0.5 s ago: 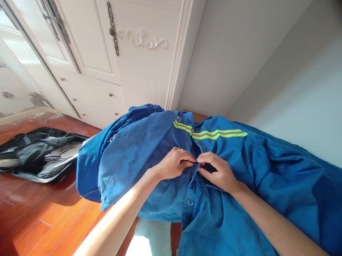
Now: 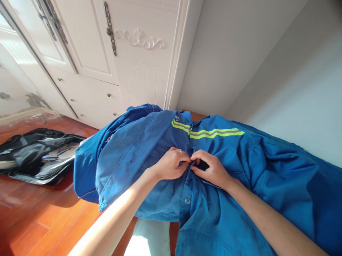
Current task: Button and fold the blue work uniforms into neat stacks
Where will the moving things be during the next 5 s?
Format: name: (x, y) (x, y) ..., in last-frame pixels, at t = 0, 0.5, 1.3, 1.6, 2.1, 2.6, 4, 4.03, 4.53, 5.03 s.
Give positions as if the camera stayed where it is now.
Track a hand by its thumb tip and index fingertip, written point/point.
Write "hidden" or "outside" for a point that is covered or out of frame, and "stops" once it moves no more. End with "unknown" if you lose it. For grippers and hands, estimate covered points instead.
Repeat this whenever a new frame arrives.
left hand: (187, 164)/(191, 169) (194, 167)/(190, 169) (191, 166)/(192, 166) (190, 166)/(189, 166) (191, 167)/(190, 166) (192, 167)/(190, 166) (193, 165)/(190, 166) (192, 164)/(190, 165) (192, 162)/(190, 163) (184, 162)/(190, 162)
right hand: (192, 166)/(191, 162) (189, 164)/(189, 159) (192, 164)/(189, 161) (193, 163)/(189, 160) (192, 166)/(187, 161) (192, 163)/(188, 161) (194, 160)/(192, 151) (195, 160)/(193, 150) (192, 163)/(190, 159) (200, 157)/(193, 158)

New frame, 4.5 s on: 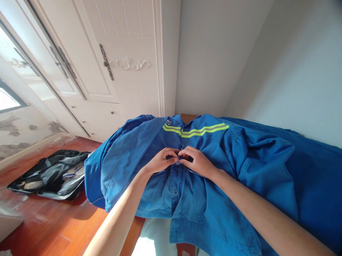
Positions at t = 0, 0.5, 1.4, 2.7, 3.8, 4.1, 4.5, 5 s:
left hand: (179, 160)/(178, 160) (175, 160)/(181, 161) (171, 155)/(175, 150) (181, 138)/(180, 140) (180, 144)/(181, 146) stops
right hand: (181, 161)/(178, 157) (189, 155)/(183, 156) (183, 147)/(182, 142) (187, 144)/(188, 139) (184, 144)/(179, 139) (182, 144)/(180, 141) (183, 139)/(182, 142) (182, 144)/(181, 141)

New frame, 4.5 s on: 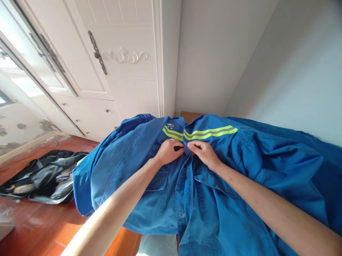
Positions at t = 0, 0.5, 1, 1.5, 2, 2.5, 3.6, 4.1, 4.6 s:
left hand: (183, 149)/(184, 149) (181, 150)/(184, 150) (183, 150)/(183, 148) (183, 150)/(182, 138) (185, 150)/(183, 138) (188, 152)/(187, 147) (181, 151)/(184, 151) stops
right hand: (187, 145)/(185, 146) (186, 149)/(184, 146) (190, 152)/(187, 145) (187, 150)/(182, 145) (187, 151)/(185, 151) (188, 150)/(185, 150) (183, 152)/(183, 152) stops

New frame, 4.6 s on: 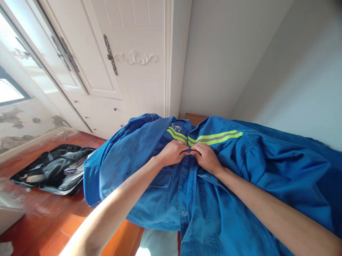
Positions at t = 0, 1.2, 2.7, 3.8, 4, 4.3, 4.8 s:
left hand: (189, 153)/(190, 152) (187, 150)/(189, 152) (192, 153)/(187, 152) (190, 152)/(186, 145) (190, 152)/(191, 143) (189, 151)/(190, 150) (188, 153)/(188, 154)

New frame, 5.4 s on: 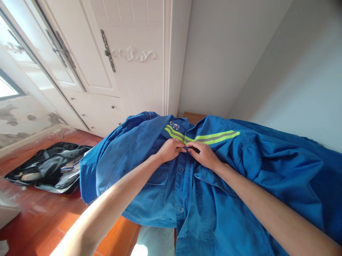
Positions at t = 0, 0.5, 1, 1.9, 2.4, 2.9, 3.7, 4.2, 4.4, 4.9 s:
left hand: (187, 150)/(186, 154) (187, 150)/(187, 154) (185, 149)/(184, 155) (185, 150)/(184, 146) (185, 150)/(185, 149) (187, 149)/(185, 144) (182, 147)/(184, 148) (180, 149)/(183, 149) (181, 146)/(183, 149) (185, 143)/(183, 150)
right hand: (189, 149)/(184, 147) (190, 148)/(185, 150) (188, 149)/(184, 150) (189, 147)/(186, 146) (189, 149)/(184, 146) (187, 151)/(184, 144) (186, 155)/(189, 156) (191, 148)/(180, 144) (191, 141)/(187, 143) (205, 138)/(200, 142)

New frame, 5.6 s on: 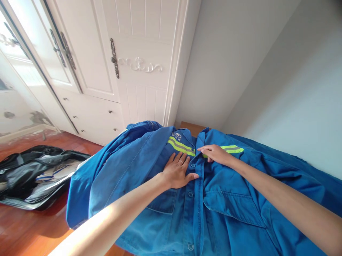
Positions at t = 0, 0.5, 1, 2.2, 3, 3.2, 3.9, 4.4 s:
left hand: (199, 176)/(191, 159) (188, 147)/(197, 141) (191, 147)/(194, 148) stops
right hand: (201, 149)/(197, 151) (202, 154)/(203, 145) (198, 146)/(204, 140) (201, 148)/(196, 148) (201, 146)/(198, 147) (199, 147)/(200, 143) (197, 148)/(196, 142) (196, 149)/(195, 141)

